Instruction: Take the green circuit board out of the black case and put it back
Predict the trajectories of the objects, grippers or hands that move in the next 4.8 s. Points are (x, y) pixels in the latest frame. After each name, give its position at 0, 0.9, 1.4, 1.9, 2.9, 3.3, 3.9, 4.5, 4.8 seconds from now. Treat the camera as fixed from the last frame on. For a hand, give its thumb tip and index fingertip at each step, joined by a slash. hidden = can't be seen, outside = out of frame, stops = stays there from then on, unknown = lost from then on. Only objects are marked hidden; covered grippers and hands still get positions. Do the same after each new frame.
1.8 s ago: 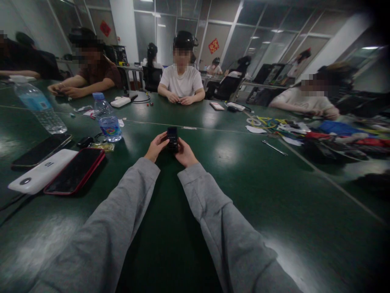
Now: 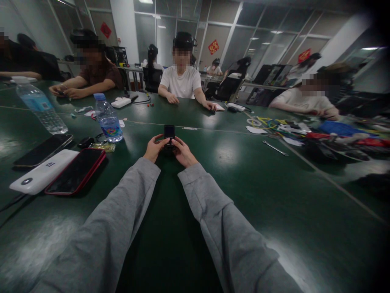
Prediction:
black plastic case: (169, 138) (170, 138) (170, 138) (171, 138) (173, 140) (172, 141) (160, 135) stops
left hand: (169, 139)/(163, 135) (170, 139)/(164, 135) (169, 139)/(164, 135) (170, 139)/(165, 135) (174, 141)/(171, 137) (177, 147)/(171, 132) (159, 135)/(154, 128) (158, 133)/(155, 132) (155, 132)/(155, 132)
right hand: (172, 140)/(175, 136) (172, 140)/(174, 137) (172, 140)/(174, 138) (173, 140)/(176, 138) (175, 138)/(172, 139) (177, 135)/(170, 137) (184, 135)/(177, 138) (182, 134)/(174, 137) (177, 140)/(175, 136)

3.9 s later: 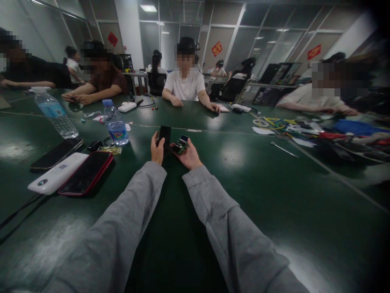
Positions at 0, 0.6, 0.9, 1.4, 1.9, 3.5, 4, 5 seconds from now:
black plastic case: (165, 138) (163, 139) (162, 139) (167, 143) (166, 142) (169, 143) (178, 143) (171, 139)
left hand: (164, 138)/(159, 131) (162, 135)/(160, 134) (160, 135)/(160, 135) (163, 134)/(172, 135) (163, 136)/(170, 137) (169, 138)/(170, 140) (174, 143)/(174, 136) (172, 143)/(164, 133)
right hand: (188, 137)/(181, 140) (186, 136)/(179, 139) (181, 142)/(179, 139) (181, 141)/(179, 139) (181, 137)/(180, 132) unknown

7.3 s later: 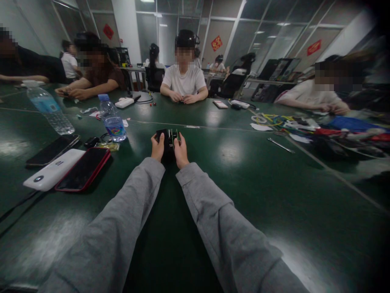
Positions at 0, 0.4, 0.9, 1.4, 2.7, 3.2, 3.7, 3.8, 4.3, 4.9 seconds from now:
black plastic case: (163, 142) (161, 142) (156, 141) (167, 141) (165, 146) (166, 147) (180, 145) (179, 144) (174, 143) (167, 138)
green circuit board: (174, 140) (164, 137) (156, 138) (168, 139) (165, 141) hidden hidden hidden hidden (183, 144)
left hand: (162, 133)/(158, 134) (158, 133)/(161, 135) (152, 132)/(159, 131) (169, 141)/(177, 135) unknown
right hand: (174, 138)/(178, 132) (164, 140)/(165, 134) (184, 135)/(176, 136) (183, 137)/(178, 136) (173, 138)/(171, 136) (170, 143)/(172, 138) (187, 145)/(183, 144) (187, 145)/(182, 143) (182, 144)/(183, 138) (187, 145)/(182, 141)

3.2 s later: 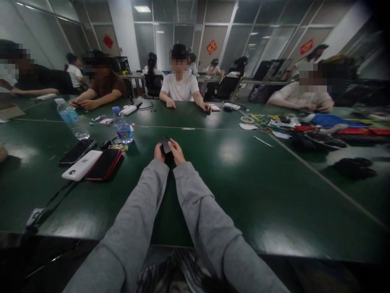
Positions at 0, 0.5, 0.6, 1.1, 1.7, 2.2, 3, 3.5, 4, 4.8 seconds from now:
black plastic case: (166, 146) (177, 144) (176, 143) (172, 142) (167, 139) (163, 143) (161, 144) (167, 147) (165, 147) (168, 146)
green circuit board: hidden hidden hidden hidden (180, 143) (180, 145) (175, 145) (174, 137) (166, 141) (169, 141)
left hand: (161, 143)/(162, 140) (181, 150)/(173, 136) (181, 149)/(172, 136) (176, 145)/(169, 137) (168, 141)/(162, 135) (157, 136)/(165, 139) (152, 136)/(165, 136) (156, 136)/(170, 139) (158, 137)/(169, 138) (165, 138)/(164, 137)
right hand: (169, 142)/(170, 139) (183, 143)/(180, 143) (183, 143)/(179, 142) (179, 143)/(179, 139) (183, 144)/(179, 141) (183, 143)/(178, 140) (178, 145)/(176, 140) (176, 136)/(177, 131) (164, 143)/(164, 135) (169, 143)/(171, 138)

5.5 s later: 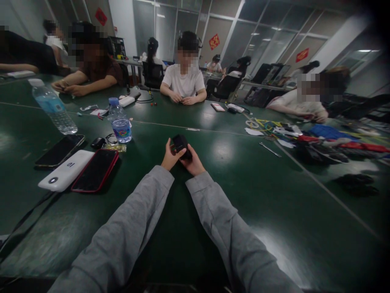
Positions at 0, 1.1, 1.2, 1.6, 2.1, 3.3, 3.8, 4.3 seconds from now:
black plastic case: (180, 146) (176, 145) (176, 146) (176, 146) (165, 144) stops
green circuit board: hidden hidden hidden hidden (179, 148) (184, 138) (172, 139) (173, 138)
left hand: (184, 149)/(171, 138) (184, 150)/(173, 137) (183, 152)/(173, 138) (179, 149)/(174, 137) (159, 144)/(159, 138) (160, 140)/(172, 141) (163, 140)/(174, 139) unknown
right hand: (188, 145)/(182, 145) (181, 148)/(177, 149) (181, 147)/(177, 149) (181, 147)/(175, 147) (183, 146)/(176, 144) (187, 138)/(185, 135) (174, 142)/(175, 133) (170, 145)/(173, 136)

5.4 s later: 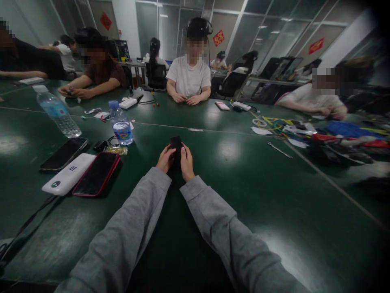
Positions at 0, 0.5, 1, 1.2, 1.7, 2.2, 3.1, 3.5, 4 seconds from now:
black plastic case: (175, 149) (184, 149) (181, 150) (180, 150) (180, 148) (182, 148) (174, 148) (178, 149) (175, 146)
left hand: (177, 150)/(174, 145) (183, 153)/(177, 141) (182, 152)/(175, 144) (181, 150)/(174, 143) (180, 149)/(174, 143) (185, 153)/(177, 144) (179, 151)/(170, 140) (181, 150)/(175, 139) (177, 146)/(171, 138)

